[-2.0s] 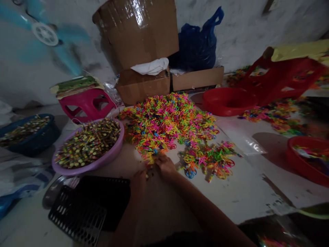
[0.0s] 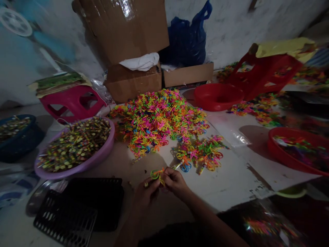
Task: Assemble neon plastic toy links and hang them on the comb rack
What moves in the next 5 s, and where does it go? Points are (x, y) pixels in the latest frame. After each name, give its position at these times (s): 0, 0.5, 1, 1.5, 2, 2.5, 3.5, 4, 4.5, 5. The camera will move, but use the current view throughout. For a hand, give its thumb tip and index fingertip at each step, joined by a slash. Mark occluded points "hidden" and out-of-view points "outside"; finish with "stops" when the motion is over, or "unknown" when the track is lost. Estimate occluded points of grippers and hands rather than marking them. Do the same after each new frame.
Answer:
bunch of yellow-tipped sticks: (151, 185) (148, 184) (151, 189) (139, 188) (164, 172) (161, 184) (143, 162) (143, 188) (145, 179) (149, 181)
orange toy link with yellow and blue rings: (185, 163) (185, 163) (185, 163) (182, 164) (178, 164) (176, 172) hidden hidden hidden hidden
yellow-green toy link: (158, 176) (161, 175) (162, 178) (182, 156) hidden hidden hidden hidden hidden hidden
orange toy link with green ring: hidden hidden hidden hidden hidden hidden hidden (161, 166) (155, 171) (159, 175)
left hand: (160, 180)/(159, 182) (158, 180)/(158, 178) (160, 185)/(160, 184) (142, 184)/(140, 179) (171, 170)/(172, 167) (170, 179)/(172, 171) (144, 169)/(144, 160) (146, 180)/(147, 179) (151, 177)/(151, 177) (157, 179)/(155, 184)
right hand: (161, 172)/(165, 180) (163, 172)/(168, 179) (167, 171)/(170, 180) (180, 164)/(180, 159) (190, 159)/(186, 159) (176, 166)/(180, 176) (171, 155)/(168, 151) (165, 172)/(160, 172) (158, 168)/(161, 174) (161, 172)/(164, 180)

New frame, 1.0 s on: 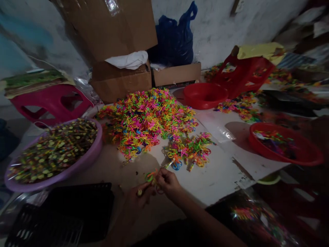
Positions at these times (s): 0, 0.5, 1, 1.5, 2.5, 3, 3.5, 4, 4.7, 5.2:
bunch of yellow-tipped sticks: (142, 191) (130, 191) (155, 173) (152, 185) (134, 164) (135, 190) (136, 181) (140, 183) (141, 178) (133, 180)
orange toy link with yellow and blue rings: (176, 161) (173, 162) (169, 163) (166, 171) hidden hidden hidden hidden hidden hidden
yellow-green toy link: (154, 179) (173, 155) hidden hidden hidden hidden hidden hidden hidden hidden
orange toy link with green ring: hidden hidden hidden hidden hidden (152, 167) (146, 172) (150, 176) hidden hidden
pink toy link: hidden hidden hidden hidden hidden hidden hidden hidden (155, 139) (144, 178)
left hand: (151, 186)/(152, 185) (133, 186)/(132, 181) (163, 170)/(163, 166) (161, 179)/(163, 171) (135, 171)/(135, 161) (138, 182)/(138, 180) (142, 179)/(142, 178) (148, 180)/(147, 185) (146, 177)/(147, 175) (135, 177)/(135, 175)
right hand: (158, 172)/(162, 180) (171, 163)/(171, 158) (181, 157)/(177, 158) (166, 165)/(171, 176) (162, 154)/(160, 151) (156, 172)/(152, 172) (149, 169)/(153, 174) (151, 173)/(155, 181) (154, 143)/(156, 140) (151, 179)/(149, 174)

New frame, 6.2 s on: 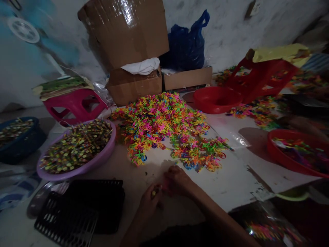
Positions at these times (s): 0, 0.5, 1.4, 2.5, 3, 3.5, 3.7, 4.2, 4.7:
bunch of yellow-tipped sticks: (154, 193) (151, 184) (149, 189) (154, 187) (154, 187) (146, 190) (148, 181) (148, 183) (155, 181)
pink toy link: (165, 184) (161, 176) (188, 164) hidden hidden hidden hidden hidden hidden
pink toy link: hidden hidden hidden (167, 181) (167, 180) (190, 158) hidden hidden hidden
yellow toy link with pink rings: hidden hidden hidden hidden hidden hidden (159, 143) (163, 168) (163, 174)
left hand: (161, 189)/(160, 185) (158, 181)/(158, 177) (162, 190)/(165, 186) (163, 183)/(166, 191) (163, 184)/(164, 192) (150, 175)/(150, 176) (149, 182)/(148, 175) (148, 178)/(149, 174) (159, 177)/(158, 174)
right hand: (168, 184)/(166, 177) (162, 173)/(164, 181) (181, 161)/(185, 169) (168, 173)/(171, 183) (166, 174)/(170, 182) (190, 147)/(191, 146) (162, 147)/(161, 144) (165, 176)/(163, 173) (166, 169)/(169, 177)

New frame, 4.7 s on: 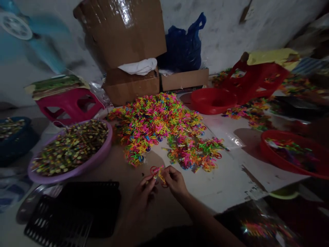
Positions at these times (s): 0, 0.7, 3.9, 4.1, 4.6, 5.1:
thick bunch of yellow-tipped sticks: hidden hidden hidden (59, 158) (122, 174) (140, 182)
left hand: (155, 178)/(155, 175) (158, 182)/(157, 181) (59, 167)/(73, 157) (60, 162)/(68, 157) (125, 169)/(123, 168) (144, 174)/(142, 175)

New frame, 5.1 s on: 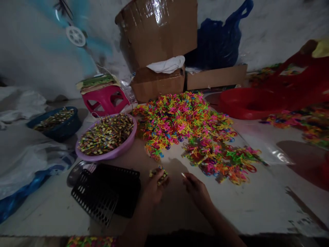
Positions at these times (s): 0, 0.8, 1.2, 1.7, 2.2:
thick bunch of yellow-tipped sticks: (159, 176) (165, 175) (170, 182) (172, 184) (171, 184)
left hand: (165, 170)/(162, 171) (164, 169)/(169, 169) (176, 183)/(178, 181) (171, 177)/(174, 179) (173, 180)/(173, 181)
right hand: (181, 178)/(178, 175) (179, 182)/(181, 187) (178, 176)/(181, 182) (183, 181)/(177, 180) (174, 177)/(172, 173)

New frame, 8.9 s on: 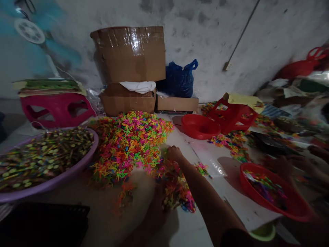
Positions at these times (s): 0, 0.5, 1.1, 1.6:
thick bunch of yellow-tipped sticks: (164, 202) (141, 214) (105, 234) (125, 208)
green toy link: hidden (164, 163) (146, 209) (179, 194)
right hand: (167, 154)/(167, 152) (163, 166)/(163, 169) (153, 215)/(147, 211) (178, 199)/(177, 187)

